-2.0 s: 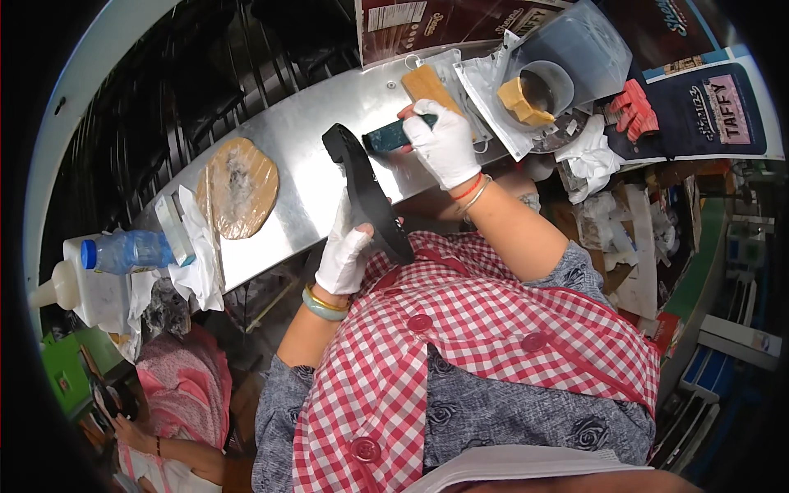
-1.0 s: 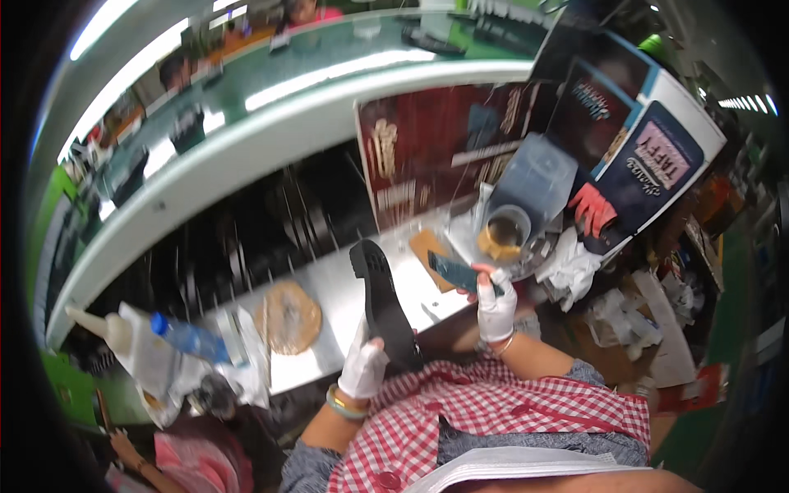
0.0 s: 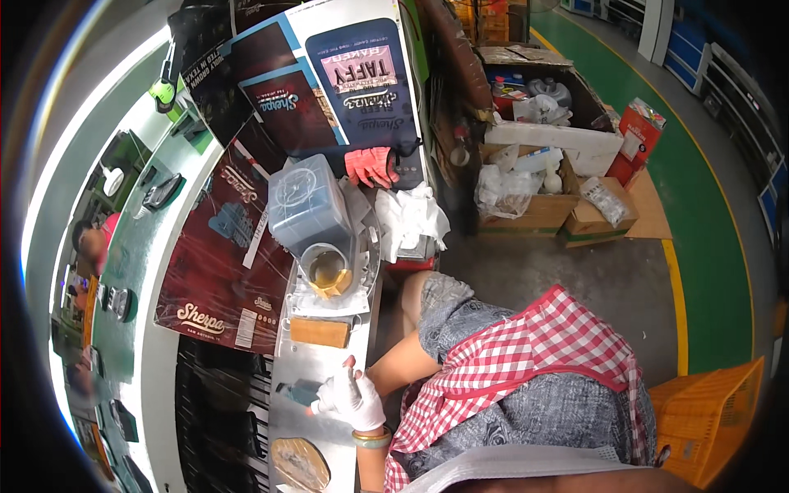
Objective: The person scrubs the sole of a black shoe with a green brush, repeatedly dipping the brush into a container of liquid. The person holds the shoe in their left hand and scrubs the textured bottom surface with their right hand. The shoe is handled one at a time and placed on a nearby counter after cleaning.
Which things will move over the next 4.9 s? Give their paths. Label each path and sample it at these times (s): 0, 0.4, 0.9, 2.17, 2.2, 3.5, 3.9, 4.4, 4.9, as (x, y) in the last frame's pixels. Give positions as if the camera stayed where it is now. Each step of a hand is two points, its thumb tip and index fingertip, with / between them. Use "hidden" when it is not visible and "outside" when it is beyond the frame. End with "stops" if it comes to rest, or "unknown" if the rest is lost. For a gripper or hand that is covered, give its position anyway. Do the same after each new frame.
green brush: (302, 394) (306, 392) (309, 382) (301, 375) (301, 375) (307, 353) (302, 360) (305, 353) (306, 354)
left hand: (357, 374)/(350, 361) (382, 359)/(376, 349) (399, 357)/(392, 353) (391, 376)/(375, 371) (390, 379)/(374, 374) (375, 367)/(359, 361) (403, 360)/(385, 350) outside (265, 414)/(244, 404)
right hand: (345, 391)/(331, 385) (337, 388)/(331, 381) (330, 395)/(340, 391) (329, 384)/(319, 385) (327, 384)/(318, 384) (323, 367)/(323, 364) (314, 377)/(325, 372) (326, 369)/(318, 368) (326, 369)/(322, 370)

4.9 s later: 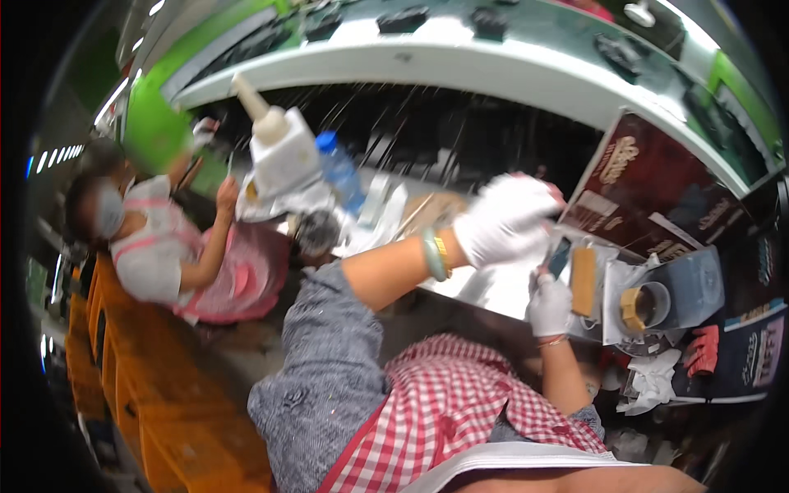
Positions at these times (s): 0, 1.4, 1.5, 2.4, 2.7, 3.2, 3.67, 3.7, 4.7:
green brush: (558, 259) (548, 261) (549, 259) (555, 264) (561, 264) (563, 265) (568, 264) (568, 263) (574, 277)
black shoe sole: (488, 22) (488, 22) (488, 22) (528, 147) (507, 263) (515, 263) stops
left hand: (538, 227)/(556, 208) (474, 14)/(456, 8) (467, 13)/(452, 6) (499, 218)/(498, 173) (497, 306)/(498, 271) (503, 306)/(503, 273) stops
right hand: (541, 278)/(539, 273) (530, 289)/(532, 277) (527, 282)/(530, 273) (536, 286)/(538, 283) (542, 285)/(545, 280) (550, 295)/(548, 274) (556, 295)/(551, 274) (556, 294)/(551, 273) (566, 310)/(561, 286)

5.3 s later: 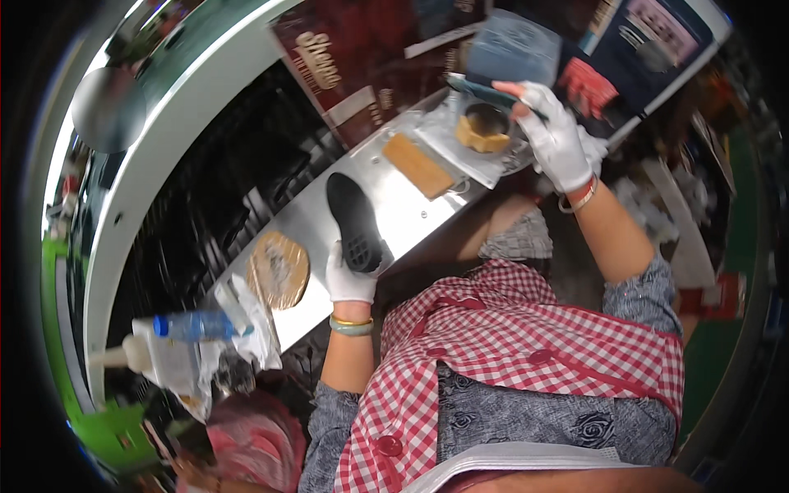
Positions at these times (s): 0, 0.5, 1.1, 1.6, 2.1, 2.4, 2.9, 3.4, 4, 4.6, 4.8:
green brush: (488, 92) (510, 113) (505, 123) (401, 201) (397, 228) (396, 247) (395, 265) (372, 280) (360, 286) (437, 158) (434, 107)
black shoe sole: (354, 222) (367, 220) (370, 218) (374, 222) (377, 215) (376, 213) (396, 217) (416, 256) (431, 268) (400, 203) (328, 147)
left hand: (335, 243)/(353, 228) (355, 235)/(374, 217) (350, 234)/(377, 213) (323, 251)/(369, 220) (322, 250)/(366, 218) (323, 247)/(360, 211) (329, 246)/(379, 220) (331, 237)/(388, 221) (339, 233)/(383, 229) (317, 222)/(354, 215) (286, 238)/(292, 201)
right hand: (512, 107)/(503, 90) (516, 93)/(513, 95) (529, 102)/(521, 104) (420, 165)/(411, 174) (406, 198)/(401, 205) (403, 222)/(398, 228) (397, 241)/(394, 247) (361, 257)/(368, 259) (346, 270)/(355, 270) (460, 133)/(447, 133) (471, 92)/(452, 88)

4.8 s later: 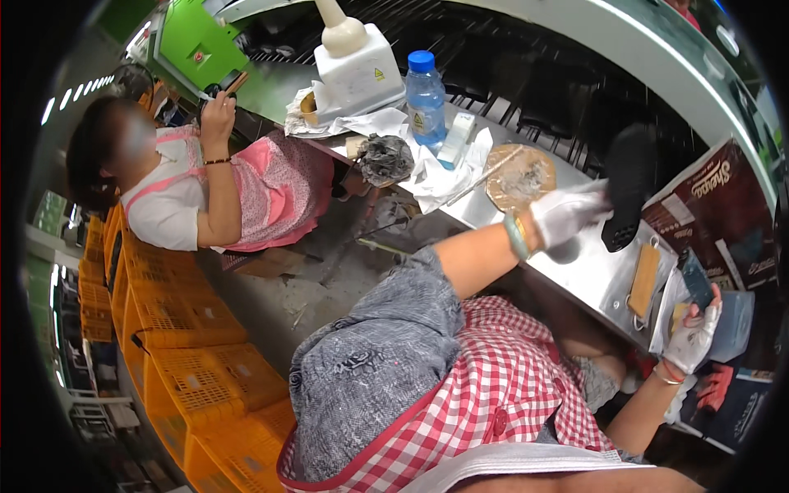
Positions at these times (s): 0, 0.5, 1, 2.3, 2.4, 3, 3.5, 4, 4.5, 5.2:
green brush: (695, 279) (670, 263) (683, 282) (686, 325) (665, 310) (644, 280) (661, 260) (639, 262) (611, 282) (573, 253)
black shoe sole: (627, 187) (567, 245) (585, 248) (619, 260) (620, 253) (631, 246) (629, 247) (617, 238) (600, 238) (561, 261)
left hand: (602, 200)/(616, 190) (542, 228)/(571, 247) (567, 230)/(590, 247) (600, 243)/(617, 261) (599, 237)/(619, 257) (607, 242)/(628, 259) (606, 259)/(623, 259) (593, 240)/(615, 254) (566, 213)/(597, 247) (569, 226)/(579, 252)
right hand: (712, 305)/(709, 287) (694, 283)/(689, 268) (706, 300)/(702, 287) (703, 338)/(699, 331) (692, 324)/(684, 316) (664, 283)/(656, 275) (681, 265)/(673, 256) (664, 260)/(652, 256) (633, 277)/(623, 274) (595, 238)/(579, 242)

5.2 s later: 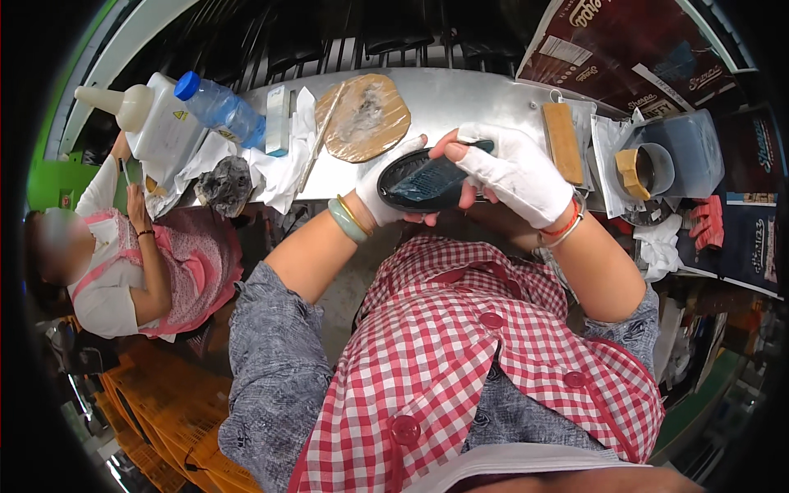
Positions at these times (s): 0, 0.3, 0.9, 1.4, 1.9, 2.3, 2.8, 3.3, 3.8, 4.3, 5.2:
green brush: (434, 176) (426, 167) (448, 160) (491, 177) (448, 172) (524, 105) (513, 79) (516, 83) (509, 83) (508, 81) (529, 93)
black shoe sole: (444, 181) (437, 176) (434, 174) (431, 176) (426, 172) (457, 156) (470, 160) (475, 160) (483, 160) (488, 159) (483, 164)
left hand: (431, 139)/(461, 159) (419, 143)/(434, 172) (417, 127)/(429, 153) (413, 129)/(428, 161) (411, 133)/(438, 160) (418, 129)/(470, 140) (434, 138)/(480, 137) (439, 144)/(478, 130) (451, 148)/(490, 143) (459, 150)/(493, 141) (454, 150)/(497, 157)
right hand: (450, 145)/(438, 157) (438, 137)/(428, 149) (453, 136)/(446, 147) (508, 153)/(502, 161) (490, 199)/(467, 185) (574, 106)/(553, 93) (556, 78)/(538, 67) (561, 76)/(543, 69) (555, 72)/(538, 68) (554, 74)/(537, 67) (570, 92)/(554, 83)

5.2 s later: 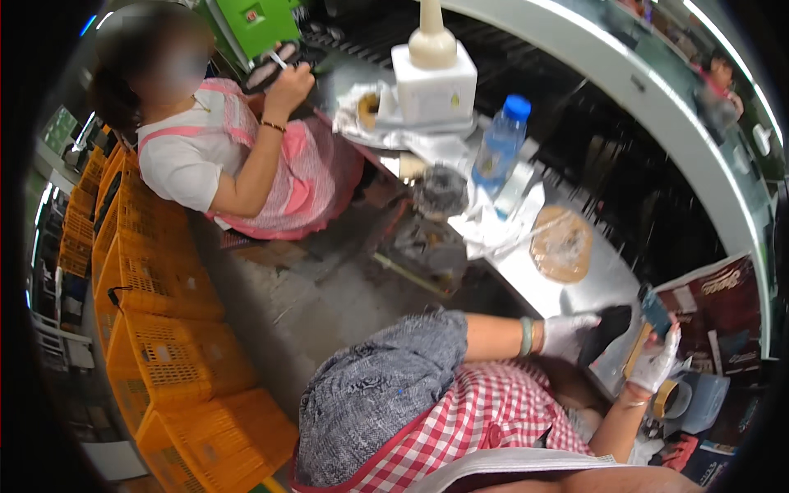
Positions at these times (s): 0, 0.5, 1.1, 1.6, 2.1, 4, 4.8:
green brush: (655, 312) (647, 306) (661, 338) (653, 344) (653, 337) (671, 405) (640, 320)
black shoe sole: (605, 334) (605, 333) (624, 284) (622, 355) (630, 339) hidden hidden
left hand: (600, 315)/(613, 335) (601, 315)/(614, 330) (610, 337)/(624, 288) (616, 332)/(630, 315) (635, 336)/(642, 295) (766, 254)/(764, 257) (583, 338)/(585, 320)
right hand: (674, 327)/(669, 315) (671, 320)/(663, 309) (678, 356)/(676, 346) (671, 355)/(664, 346) (666, 343)/(661, 333) (666, 433)/(669, 420) (621, 336)/(626, 319)

